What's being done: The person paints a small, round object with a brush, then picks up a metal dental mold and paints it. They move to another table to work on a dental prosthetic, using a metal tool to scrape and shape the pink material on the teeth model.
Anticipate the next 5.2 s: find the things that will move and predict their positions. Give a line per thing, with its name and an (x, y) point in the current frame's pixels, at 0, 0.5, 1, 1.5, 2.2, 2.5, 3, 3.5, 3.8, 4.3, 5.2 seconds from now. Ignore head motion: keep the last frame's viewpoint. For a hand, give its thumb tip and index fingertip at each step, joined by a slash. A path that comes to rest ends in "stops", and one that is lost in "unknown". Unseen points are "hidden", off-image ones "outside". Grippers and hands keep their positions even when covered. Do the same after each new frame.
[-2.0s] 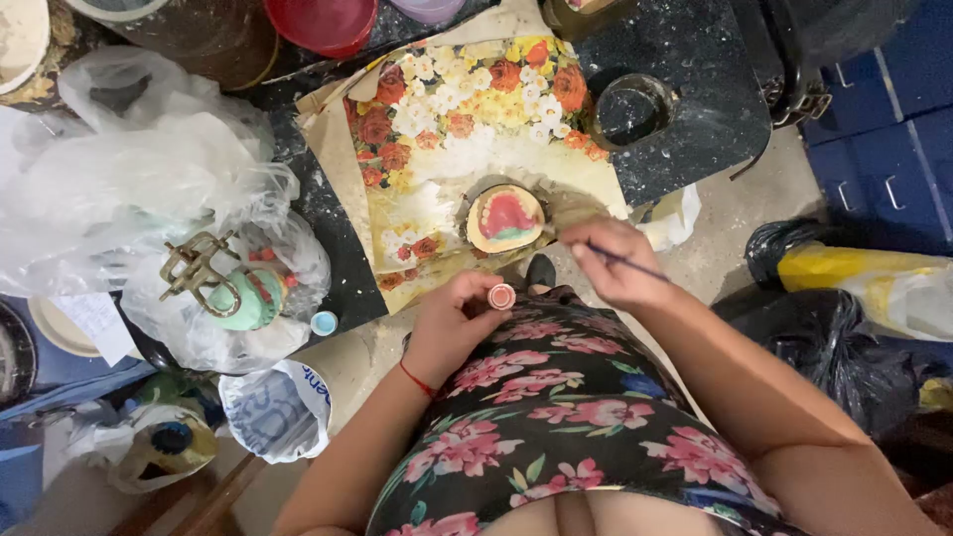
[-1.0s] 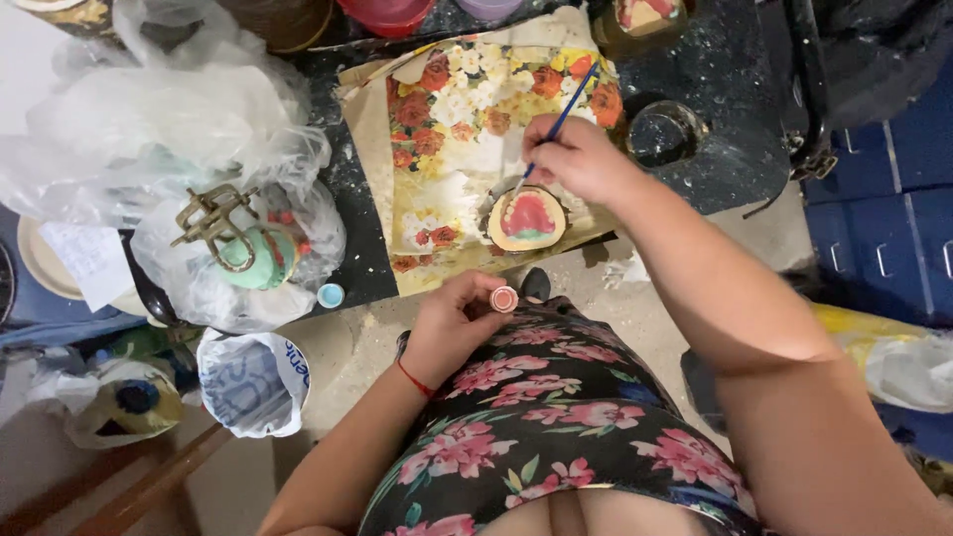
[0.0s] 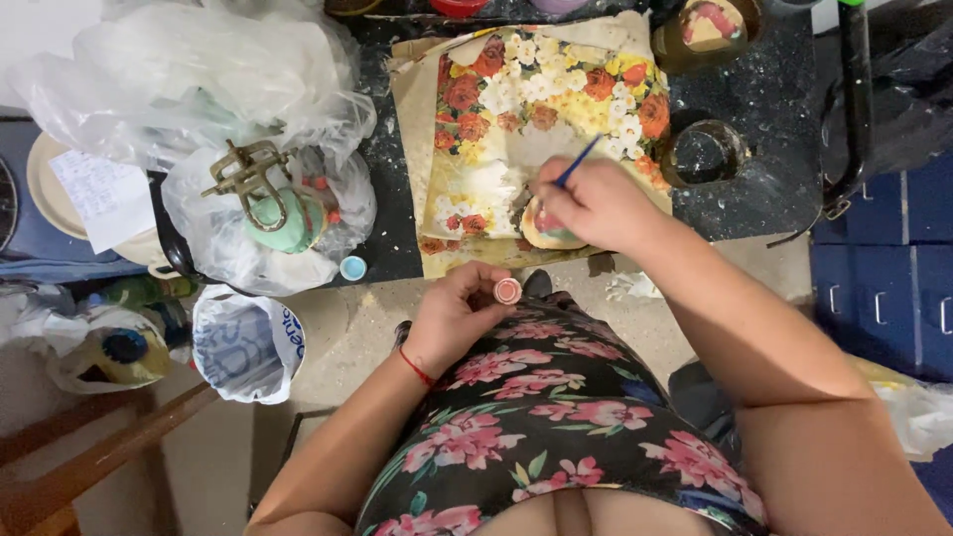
blue paintbrush: (566, 174) (638, 244) (641, 243) (671, 205) (661, 223) (610, 158) (579, 126) (581, 160) (649, 232) (595, 263) (645, 235)
small pink cap: (508, 290) (512, 290) (523, 291) (530, 294) (527, 294) (520, 297) (510, 296) (516, 295) (513, 293) (525, 298) (525, 295)
left hand: (518, 313)/(510, 280) (520, 312)/(514, 278) (531, 313)/(529, 279) (536, 315)/(532, 280) (532, 316)/(527, 284) (526, 318)/(520, 285) (516, 317)/(510, 287) (522, 316)/(515, 284) (520, 315)/(513, 284) (532, 319)/(526, 284) (530, 317)/(523, 282)
right hand: (543, 202)/(537, 207) (602, 245)/(595, 243) (608, 241)/(603, 250) (641, 199)/(626, 202) (621, 218)/(616, 233) (590, 170)/(583, 168) (560, 165)/(560, 164) (566, 183)/(552, 178) (615, 232)/(611, 235) (566, 252)/(555, 252) (616, 234)/(610, 240)

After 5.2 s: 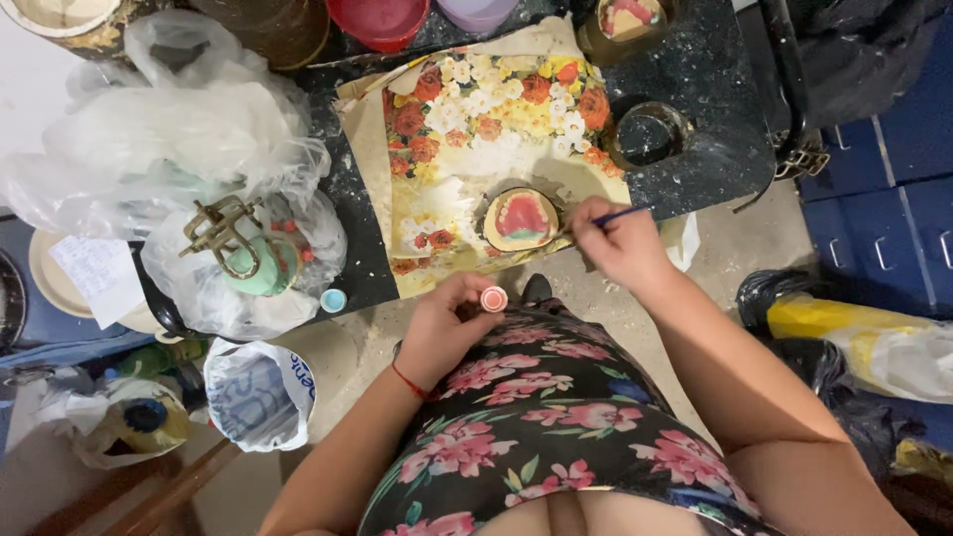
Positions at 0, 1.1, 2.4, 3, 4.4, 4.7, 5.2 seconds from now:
blue paintbrush: (600, 222) (667, 130) outside (204, 506) (394, 291) (376, 301) (388, 282)
small pink cap: (493, 299) (363, 242) stops
brass flask ring: (649, 134) (647, 142) outside outside (185, 484) (202, 465) (182, 458)
left hand: (506, 319)/(494, 287) (358, 251)/(353, 242) outside outside (113, 522)/(171, 439) (107, 474)/(182, 397) (174, 493)/(165, 398)
right hand: (573, 226)/(569, 233) (641, 181)/(651, 115) outside (165, 534)/(170, 489) (373, 295)/(363, 291) (353, 308)/(347, 301) (370, 285)/(359, 286)

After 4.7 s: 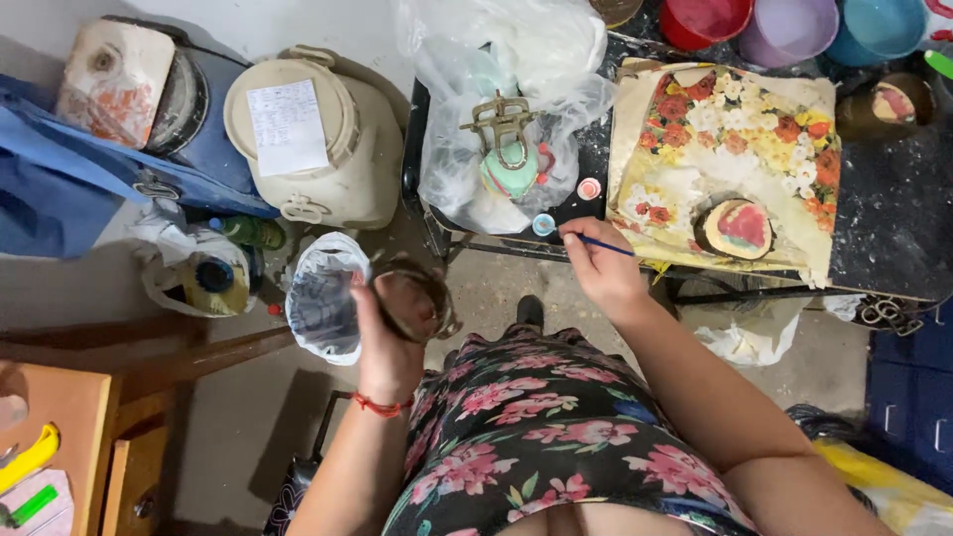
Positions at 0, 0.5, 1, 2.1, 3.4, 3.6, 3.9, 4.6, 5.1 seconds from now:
blue paintbrush: (590, 240) (619, 226) (596, 344) (593, 338) (578, 276) (604, 235) (597, 234) (591, 319) (587, 332)
brass flask ring: (412, 304) (443, 279) (477, 299) (473, 321) (487, 317) (471, 303) (475, 302) (486, 299) (485, 309)
left hand: (351, 269)/(396, 244) (436, 302)/(413, 232) (503, 366)/(469, 244) (504, 383)/(461, 266) (496, 377)/(472, 276) (484, 368)/(465, 278) (488, 363)/(470, 273) (482, 338)/(479, 266) (483, 351)/(481, 272)
right hand: (566, 238)/(560, 230) (600, 222)/(588, 219) (541, 337)/(527, 336) (558, 326)/(542, 319) (597, 236)/(582, 221) (585, 231)/(571, 221) (573, 231)/(563, 229) (543, 312)/(539, 316) (527, 324)/(517, 323)

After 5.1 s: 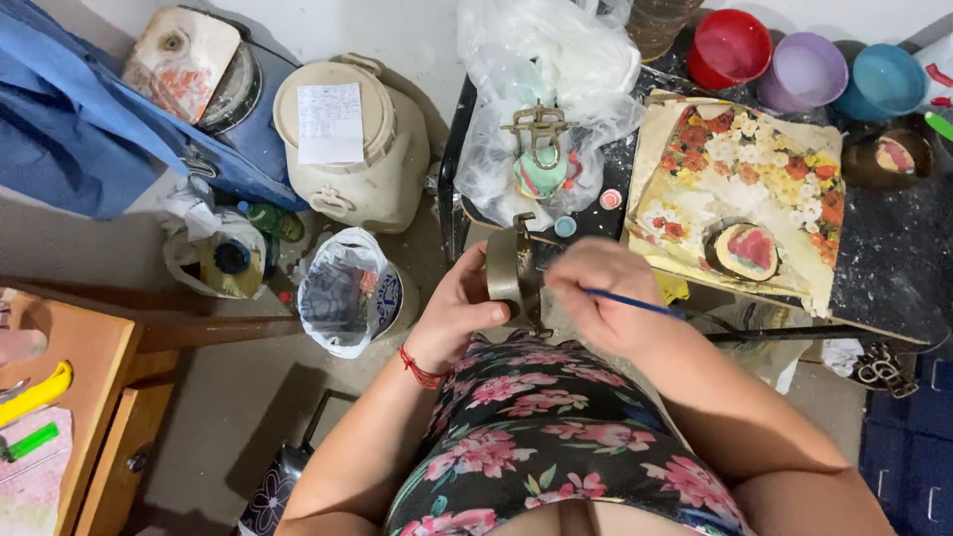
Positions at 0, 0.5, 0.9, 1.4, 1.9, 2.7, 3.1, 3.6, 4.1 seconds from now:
blue paintbrush: (610, 296) (601, 295) (646, 217) (612, 237) (620, 294) (613, 319) (594, 330) (591, 344) (619, 325)
left hand: (510, 311)/(512, 247) (509, 319)/(511, 248) (499, 308)/(502, 243) (516, 318)/(515, 254) (516, 313)/(516, 245) (523, 338)/(511, 238) (523, 348)/(500, 230) (532, 347)/(503, 234) (536, 342)/(507, 243)
right hand: (556, 284)/(545, 286) (554, 274)/(547, 269) (628, 212)/(616, 218) (589, 233)/(583, 230) (576, 280)/(555, 270) (576, 305)/(568, 309) (556, 314)/(552, 306) (543, 325)/(547, 326) (581, 306)/(570, 310)

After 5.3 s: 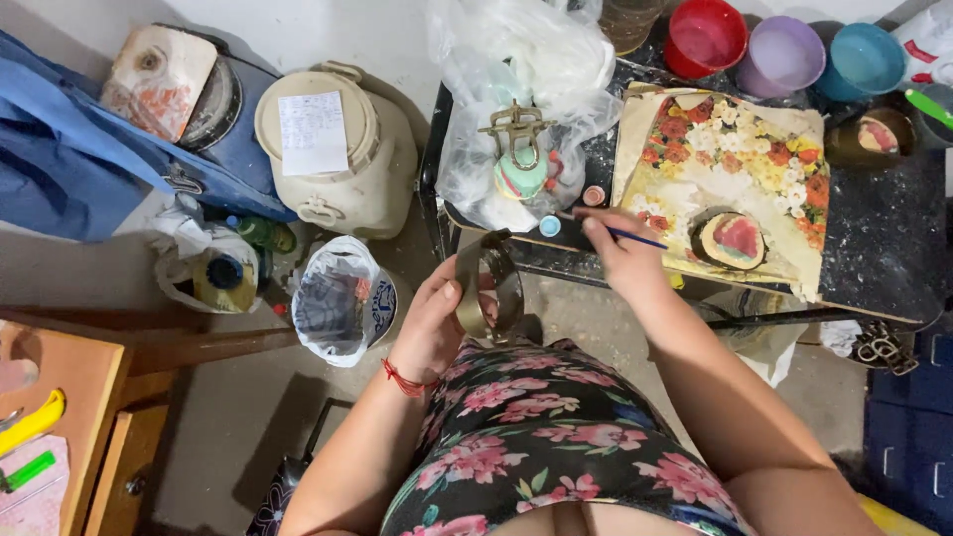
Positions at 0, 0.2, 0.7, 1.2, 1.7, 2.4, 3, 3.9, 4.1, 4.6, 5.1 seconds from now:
blue paintbrush: (610, 231) (602, 230) (592, 272) (585, 310) (591, 304) (603, 313) (626, 314) (706, 447) (746, 458) (869, 450) (892, 419)
brass flask ring: (490, 287) (494, 287) (497, 283) (502, 292) (497, 289) (498, 295) (498, 304) (562, 282) (668, 264) (744, 239) (736, 244)
left hand: (455, 283)/(480, 263) (461, 282)/(485, 258) (467, 262)/(494, 251) (476, 282)/(499, 260) (479, 288)/(491, 249) (496, 333)/(482, 238) (470, 333)/(493, 254) (553, 277)/(558, 232) (691, 298)/(676, 209) (720, 272)/(781, 224) (715, 271)/(757, 228)
right hand: (583, 219)/(581, 217) (578, 228)/(575, 227) (571, 268)/(560, 266) (541, 290)/(534, 293) (553, 289)/(546, 289) (566, 300)/(552, 292) (580, 297)/(561, 285) (691, 422)/(672, 406) (730, 428)/(712, 411) (852, 424)/(834, 415) (881, 392)/(860, 383)

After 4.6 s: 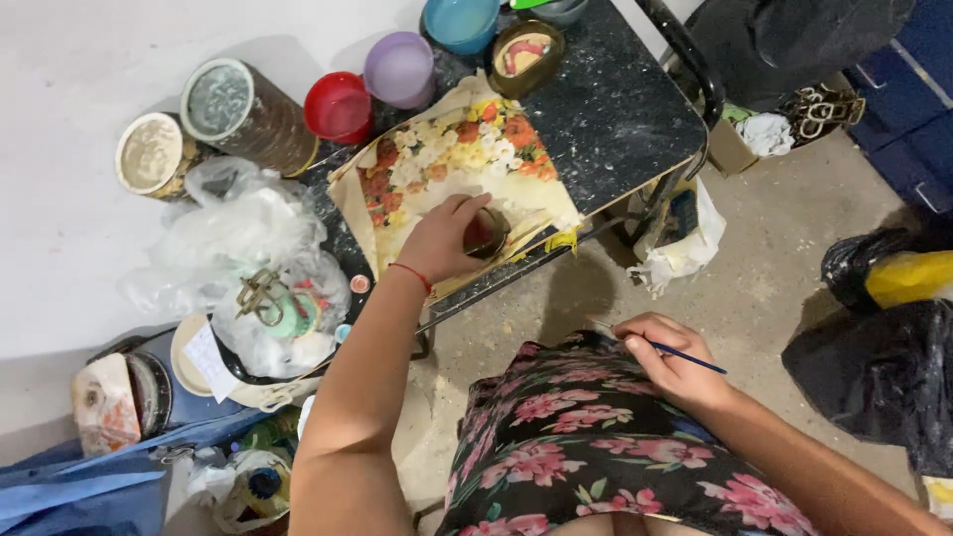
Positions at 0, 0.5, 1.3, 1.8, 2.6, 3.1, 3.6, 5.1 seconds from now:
blue paintbrush: (658, 347) (658, 305) (736, 333) (922, 313) outside outside outside hidden
pink denture model in flask base: (479, 235) (483, 239) (612, 60) (604, 63) hidden hidden hidden hidden
brass flask ring: (476, 231) (481, 235) (613, 53) (606, 55) hidden hidden hidden hidden
left hand: (483, 268)/(492, 196) (485, 267)/(485, 209) (615, 99)/(616, 40) (607, 107)/(613, 27) outside outside outside outside
right hand: (629, 335)/(616, 335) (632, 289)/(618, 290) (716, 309)/(701, 305) (906, 292)/(882, 282) outside outside outside outside

